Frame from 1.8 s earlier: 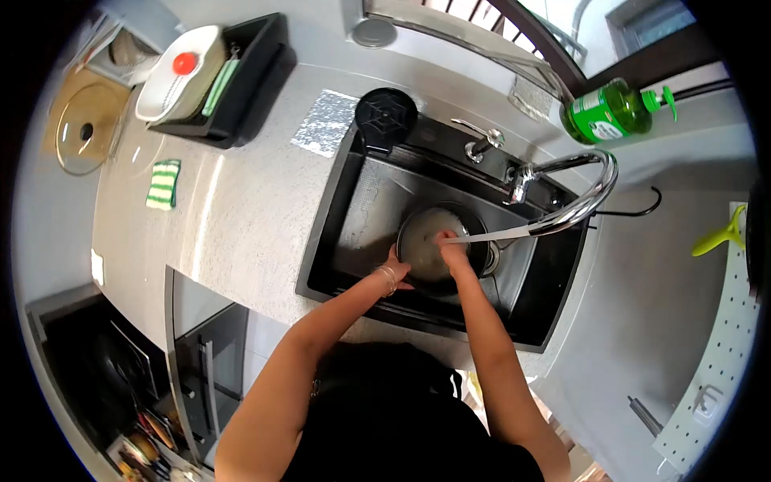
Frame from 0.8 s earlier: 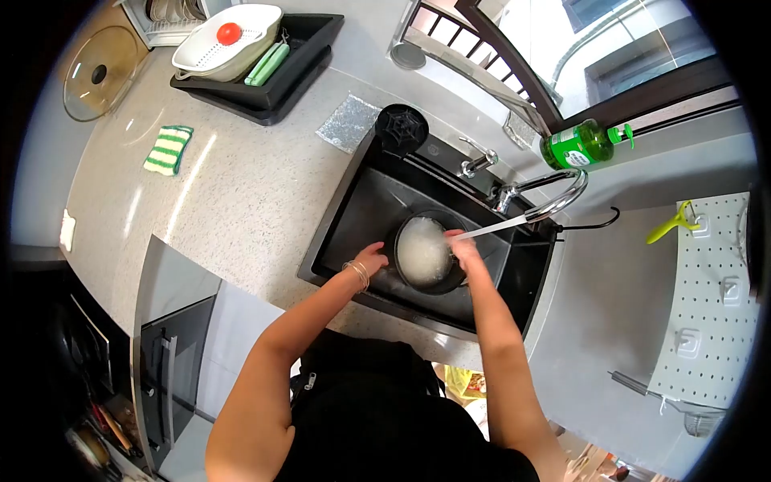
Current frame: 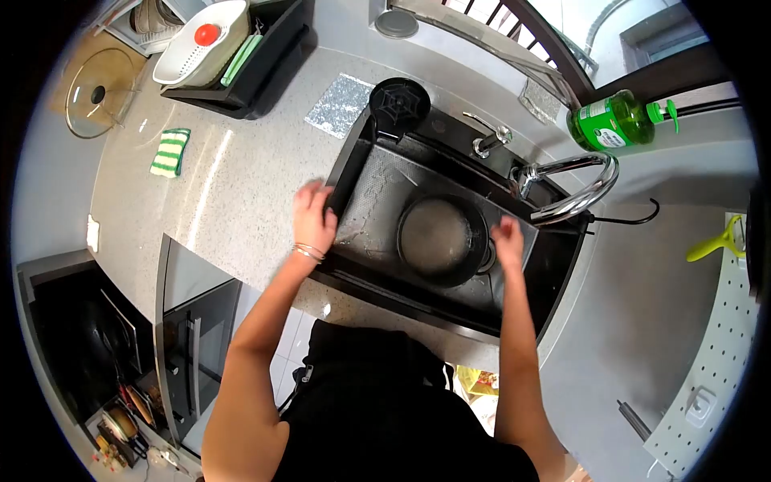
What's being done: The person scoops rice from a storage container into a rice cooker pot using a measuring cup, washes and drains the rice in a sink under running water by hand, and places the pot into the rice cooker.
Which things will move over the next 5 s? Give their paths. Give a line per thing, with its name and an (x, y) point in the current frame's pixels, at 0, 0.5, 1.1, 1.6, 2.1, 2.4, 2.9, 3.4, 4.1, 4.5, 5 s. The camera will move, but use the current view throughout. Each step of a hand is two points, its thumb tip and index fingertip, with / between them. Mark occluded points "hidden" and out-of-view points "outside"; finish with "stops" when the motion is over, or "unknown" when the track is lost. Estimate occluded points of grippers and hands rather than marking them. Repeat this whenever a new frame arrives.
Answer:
black rice cooker pot: (442, 240) (439, 237) (471, 257) (488, 271) (502, 280) (503, 282) (513, 284) (522, 285) stops
left hand: (330, 211)/(332, 190) (319, 212)/(312, 189) stops
right hand: (491, 227)/(498, 222) (456, 275)/(449, 271) (489, 302)/(485, 292) (508, 318)/(513, 303) (524, 324)/(543, 301) (527, 325)/(550, 301) (539, 324)/(571, 304) (549, 324)/(578, 303) (560, 324)/(584, 301) stops

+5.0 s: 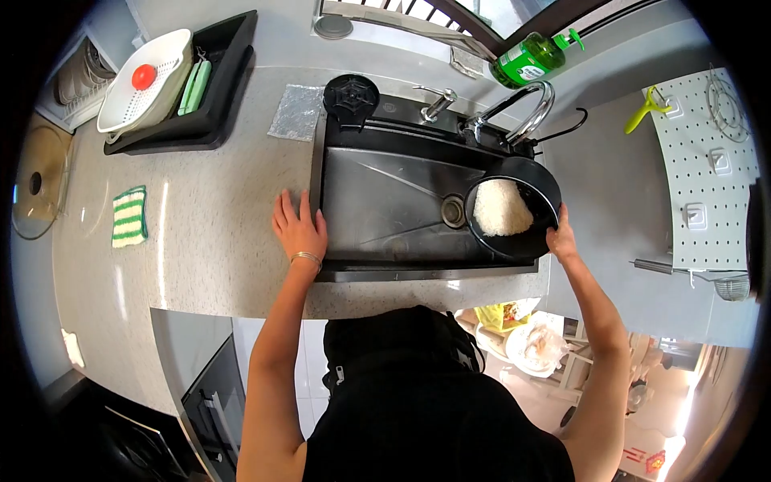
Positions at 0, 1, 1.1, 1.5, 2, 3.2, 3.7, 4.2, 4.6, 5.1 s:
black rice cooker pot: (512, 212) (509, 211) (506, 212) (478, 201) (433, 216) (430, 191) (423, 190) (438, 200) stops
left hand: (317, 213)/(305, 193) (317, 212)/(306, 192) (317, 212)/(307, 191) (318, 214)/(309, 193) (396, 228)/(393, 224) (412, 225)/(377, 210) (399, 223)/(369, 201) (415, 235)/(402, 216) (403, 226)/(390, 204) (405, 229)/(404, 219)
right hand: (554, 228)/(565, 202) (550, 228)/(560, 201) (546, 230)/(553, 208) (507, 240)/(497, 237) (475, 231)/(464, 231) (462, 215)/(460, 214) (470, 202)/(470, 192) (405, 179)/(412, 170) (425, 219)/(417, 213) (416, 239)/(409, 235)

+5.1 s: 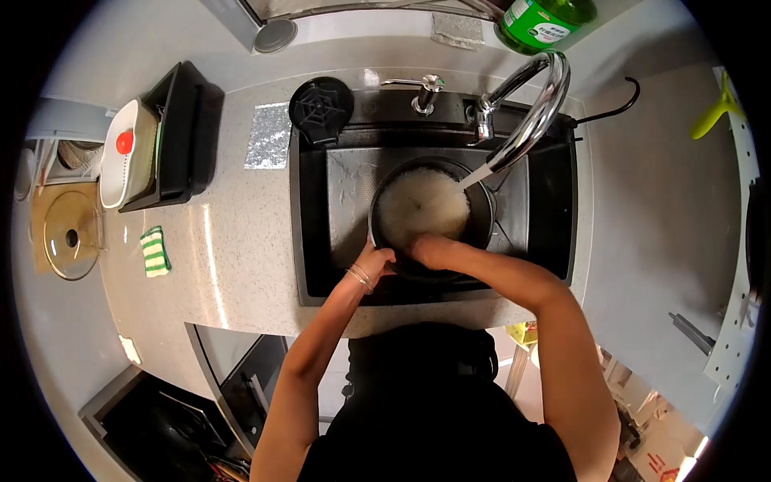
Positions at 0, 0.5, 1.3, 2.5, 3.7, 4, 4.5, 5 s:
black rice cooker pot: (431, 219) (430, 222) (423, 213) (423, 229) (478, 229) (482, 229) (498, 225) (511, 225)
left hand: (393, 254)/(395, 240) (392, 257)/(390, 238) (394, 252)/(369, 225) (382, 263)/(364, 227) (297, 274)/(277, 250) stops
right hand: (414, 258)/(407, 252) (416, 253)/(410, 247) (415, 194)/(417, 189) (465, 246)/(459, 240) (510, 268)/(506, 258) (516, 269)/(516, 254) (533, 263)/(551, 233) (546, 262)/(565, 228)

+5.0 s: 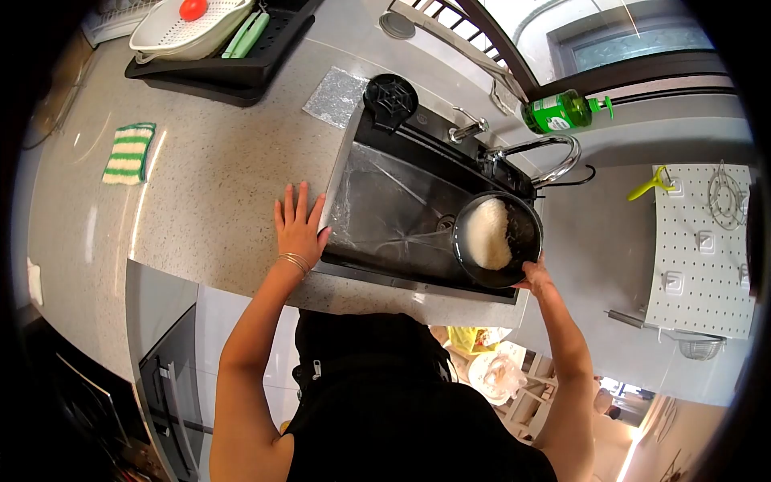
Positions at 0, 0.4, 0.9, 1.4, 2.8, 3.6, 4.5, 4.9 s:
black rice cooker pot: (498, 240) (502, 241) (504, 241) (504, 240) (494, 235) (442, 220) (453, 208) (445, 208)
right hand: (524, 267)/(536, 247) (529, 264)/(544, 247) (531, 264)/(548, 247) (532, 264)/(547, 246) (520, 264)/(518, 254) (473, 246)/(464, 247) (482, 230)/(484, 225) (466, 242)/(463, 239)

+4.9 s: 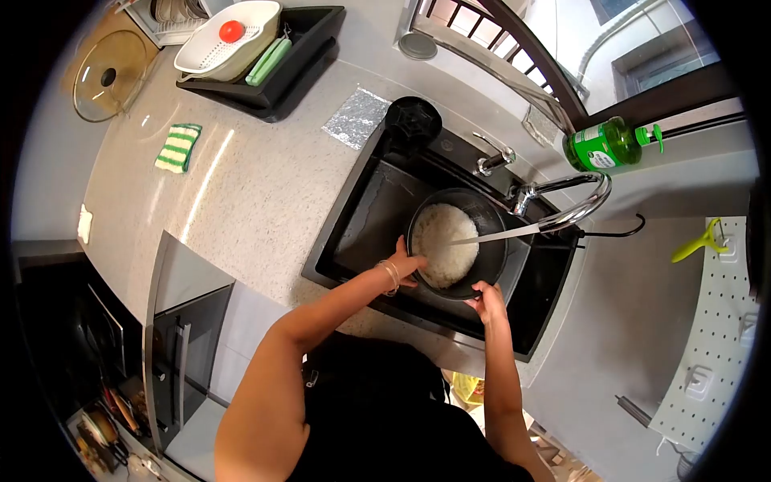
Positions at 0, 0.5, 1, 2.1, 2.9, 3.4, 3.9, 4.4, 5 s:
black rice cooker pot: (457, 243) (456, 244) (458, 244) (456, 242) (456, 243) (455, 242) (453, 241) (451, 239) (439, 249)
left hand: (422, 263)/(401, 236) (416, 263)/(395, 235) (419, 263)/(398, 236) (418, 264)/(400, 234) (417, 262)/(397, 233) (416, 261)/(396, 234) (414, 264)/(398, 233) (412, 262)/(396, 231) (387, 269)/(383, 233)
right hand: (475, 284)/(475, 279) (476, 283)/(477, 278) (476, 283)/(477, 278) (475, 282)/(477, 274) (475, 281)/(474, 274) (477, 277)/(476, 272) (520, 243)/(517, 241) (508, 214)/(523, 225) (470, 285)/(473, 277)

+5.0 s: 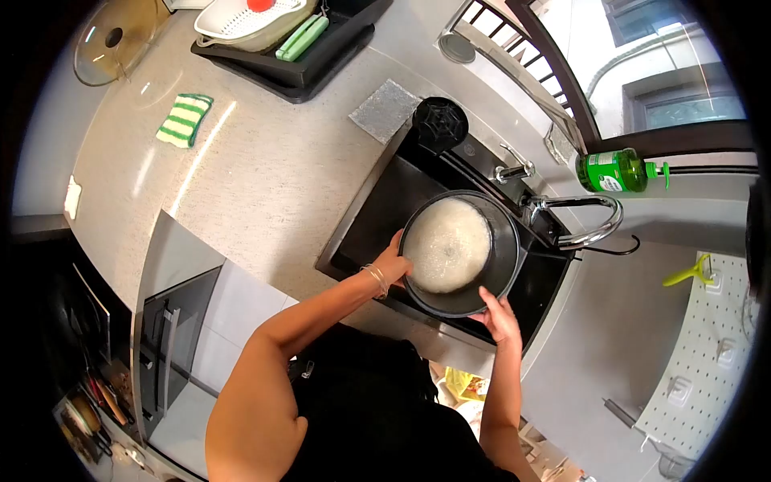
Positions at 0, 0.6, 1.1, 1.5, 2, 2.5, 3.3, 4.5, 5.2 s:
black rice cooker pot: (459, 253) (318, 292) (164, 309) (132, 296) (112, 257) (93, 255) (122, 251) (160, 296) (177, 279)
green and white striped cloth: (184, 120) (184, 120) (184, 120) (182, 116) (185, 215) (110, 229) (197, 246) hidden hidden
left hand: (409, 269)/(404, 232) (288, 343)/(287, 324) (172, 363)/(168, 353) (137, 347)/(136, 337) (116, 324)/(125, 306) (106, 336)/(122, 306) (124, 328)/(139, 304) (107, 256)/(108, 213) (123, 265)/(129, 248)
right hand: (485, 289)/(485, 281) (381, 319)/(375, 290) (179, 176)/(181, 155) (171, 138)/(167, 122) (180, 231)/(172, 218) (107, 234)/(93, 195) (187, 239)/(176, 225) (186, 255)/(157, 258) (214, 241)/(191, 237)

